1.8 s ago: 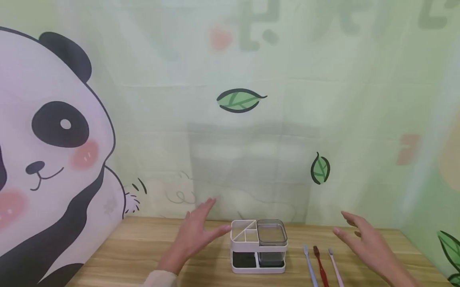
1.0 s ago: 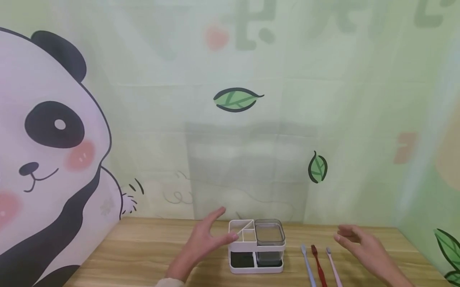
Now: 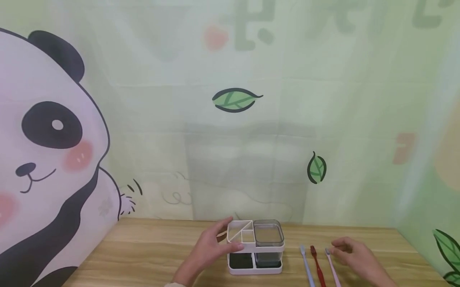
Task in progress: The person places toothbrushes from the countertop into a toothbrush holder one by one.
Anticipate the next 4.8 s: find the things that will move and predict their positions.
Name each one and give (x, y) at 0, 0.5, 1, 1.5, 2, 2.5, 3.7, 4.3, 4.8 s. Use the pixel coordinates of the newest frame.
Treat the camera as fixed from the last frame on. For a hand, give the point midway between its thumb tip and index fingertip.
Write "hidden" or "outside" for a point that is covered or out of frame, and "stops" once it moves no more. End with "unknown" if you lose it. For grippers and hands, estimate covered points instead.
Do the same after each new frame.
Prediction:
pink toothbrush: (333, 271) (333, 271) (333, 271) (335, 272) (335, 272) (337, 273) (340, 260) (337, 254) (334, 247)
right hand: (319, 238) (320, 244) (321, 251) (320, 253) (320, 254) (321, 254) (322, 233) (320, 224) (320, 217)

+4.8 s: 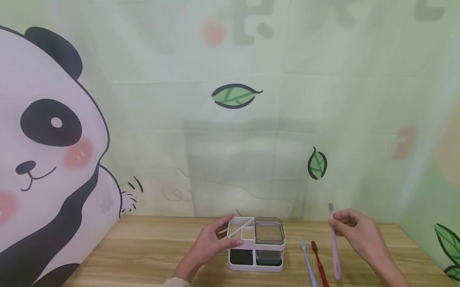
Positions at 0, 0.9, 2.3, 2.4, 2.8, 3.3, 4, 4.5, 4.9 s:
pink toothbrush: (335, 242) (335, 224) (299, 206) (295, 204) (281, 200) (265, 200) (253, 204) (249, 211) (248, 217)
right hand: (321, 213) (325, 203) (293, 187) (290, 186) (277, 182) (262, 183) (249, 187) (245, 193) (243, 198)

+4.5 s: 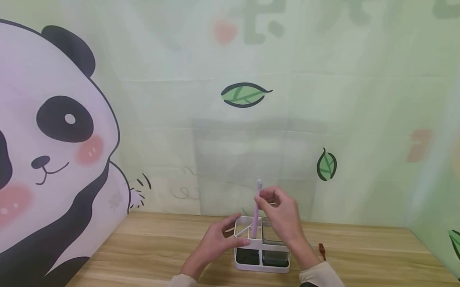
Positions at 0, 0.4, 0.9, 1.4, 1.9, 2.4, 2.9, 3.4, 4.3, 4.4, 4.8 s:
pink toothbrush: (257, 211) (255, 217) (253, 223) (253, 229) stops
right hand: (252, 193) (250, 197) (248, 202) (248, 207) (247, 209) (250, 209) (271, 204) (289, 205) (309, 218) (310, 220) (316, 231)

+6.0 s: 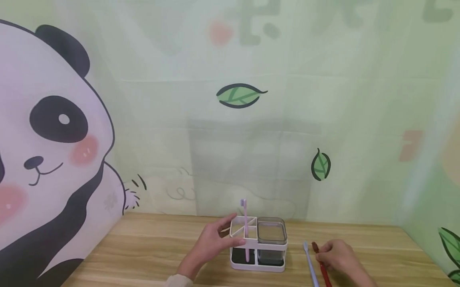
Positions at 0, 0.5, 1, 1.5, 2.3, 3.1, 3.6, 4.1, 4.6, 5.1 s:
dark red toothbrush: (323, 268) (325, 268) (328, 262) (331, 255) (333, 239) (332, 222) (322, 212) (299, 202) (276, 199) (261, 201)

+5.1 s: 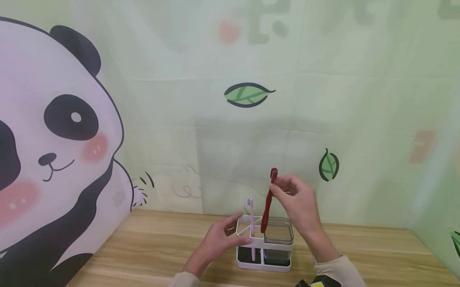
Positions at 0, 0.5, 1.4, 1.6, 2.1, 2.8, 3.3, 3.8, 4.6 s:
dark red toothbrush: (269, 201) (264, 204) (262, 216) (262, 219) (262, 223) (261, 229) stops
right hand: (266, 182) (261, 184) (259, 195) (258, 197) (258, 201) (256, 208) (256, 209) (257, 208) (283, 207)

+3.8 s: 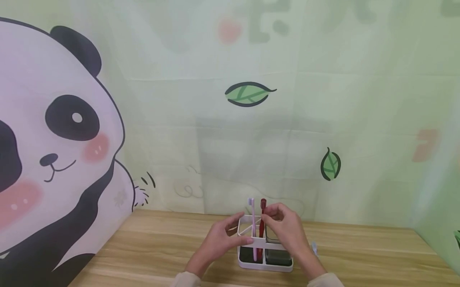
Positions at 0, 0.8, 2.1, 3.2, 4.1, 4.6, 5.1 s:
light blue toothbrush: (315, 250) (315, 250) (315, 250) (325, 270) (323, 269) (326, 269) (328, 258)
right hand: (258, 208) (285, 207) (306, 223) (308, 243) (307, 249) (309, 247) (307, 230)

